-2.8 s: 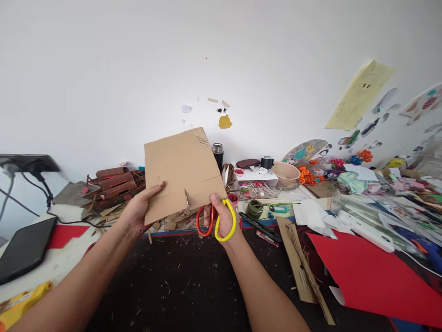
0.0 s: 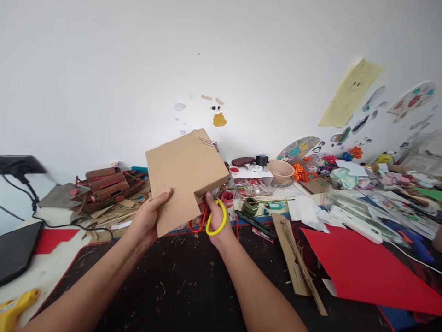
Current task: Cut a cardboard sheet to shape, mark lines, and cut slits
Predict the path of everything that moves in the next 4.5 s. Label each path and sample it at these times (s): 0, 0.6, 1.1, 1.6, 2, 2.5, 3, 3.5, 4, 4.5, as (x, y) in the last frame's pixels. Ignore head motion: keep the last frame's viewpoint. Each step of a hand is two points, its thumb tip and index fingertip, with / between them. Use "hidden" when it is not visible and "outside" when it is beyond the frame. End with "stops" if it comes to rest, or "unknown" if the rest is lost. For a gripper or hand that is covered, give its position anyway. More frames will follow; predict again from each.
brown cardboard sheet: (184, 177) (172, 172) (127, 154) (146, 160) (151, 163) (171, 169) (173, 170) (175, 174) stops
scissors with red and yellow handles: (207, 212) (204, 214) (206, 209) (183, 226) (184, 226) (189, 222) (190, 221) stops
left hand: (175, 193)/(179, 189) (164, 185)/(163, 181) (135, 174)/(129, 166) (138, 174)/(136, 169) (146, 174)/(141, 170) (164, 182)/(162, 181) (168, 186)/(165, 186) (171, 188)/(168, 186) stops
right hand: (207, 189)/(204, 203) (200, 192)/(202, 204) (200, 194)/(195, 203) (165, 231)/(167, 227) (165, 229)/(167, 228) (175, 215)/(177, 227) (176, 212)/(179, 226) (178, 211)/(181, 227) (178, 210)/(183, 227) (180, 209)/(186, 227)

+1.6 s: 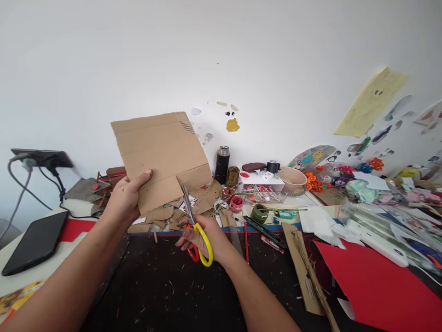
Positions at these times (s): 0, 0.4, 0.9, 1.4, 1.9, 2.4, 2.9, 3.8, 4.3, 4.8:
brown cardboard sheet: (162, 160) (167, 164) (185, 171) (187, 172) (189, 176) stops
scissors with red and yellow handles: (194, 228) (194, 227) (199, 224) stops
left hand: (155, 174)/(153, 169) (162, 174)/(157, 170) (179, 183)/(175, 182) (182, 187)/(178, 186) (185, 189)/(180, 187) (186, 191)/(180, 188) (186, 189)/(180, 187) (186, 189)/(179, 187) (185, 189)/(178, 187) (183, 189)/(178, 188)
right hand: (178, 231)/(178, 227) (177, 228)/(177, 228) (187, 216)/(187, 228) (188, 213)/(189, 227) (189, 212)/(191, 228) (190, 211)/(192, 228) (191, 210)/(195, 228) (189, 211)/(191, 229) (190, 211)/(195, 230) (187, 214)/(192, 231)

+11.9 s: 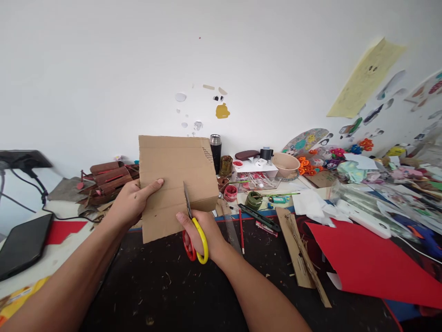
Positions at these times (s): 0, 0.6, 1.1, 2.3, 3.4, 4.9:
right hand: (175, 212)/(185, 235) (175, 213)/(185, 234) (175, 212)/(178, 226) (174, 211)/(174, 224) (181, 210)/(179, 225) (182, 209)/(186, 233)

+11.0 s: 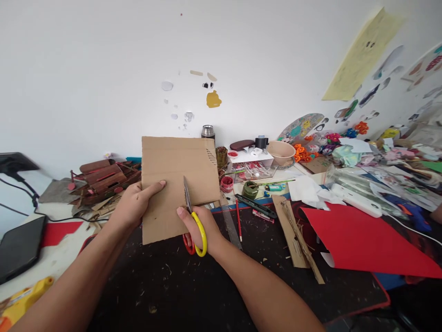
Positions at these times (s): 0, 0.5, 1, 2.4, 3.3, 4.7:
brown cardboard sheet: (180, 184) (179, 186) (181, 187) (141, 153) (156, 173) (151, 187)
scissors with red and yellow handles: (191, 217) (192, 217) (193, 216) (209, 203) stops
left hand: (169, 182)/(166, 185) (169, 184)/(165, 188) (170, 183)/(167, 188) (132, 162)/(129, 161) (138, 174)/(136, 174) (134, 168)/(129, 173)
right hand: (176, 207)/(182, 226) (168, 212)/(177, 225) (176, 205)/(180, 227) (204, 182)/(204, 200) (192, 195)/(201, 199) (189, 200)/(198, 201)

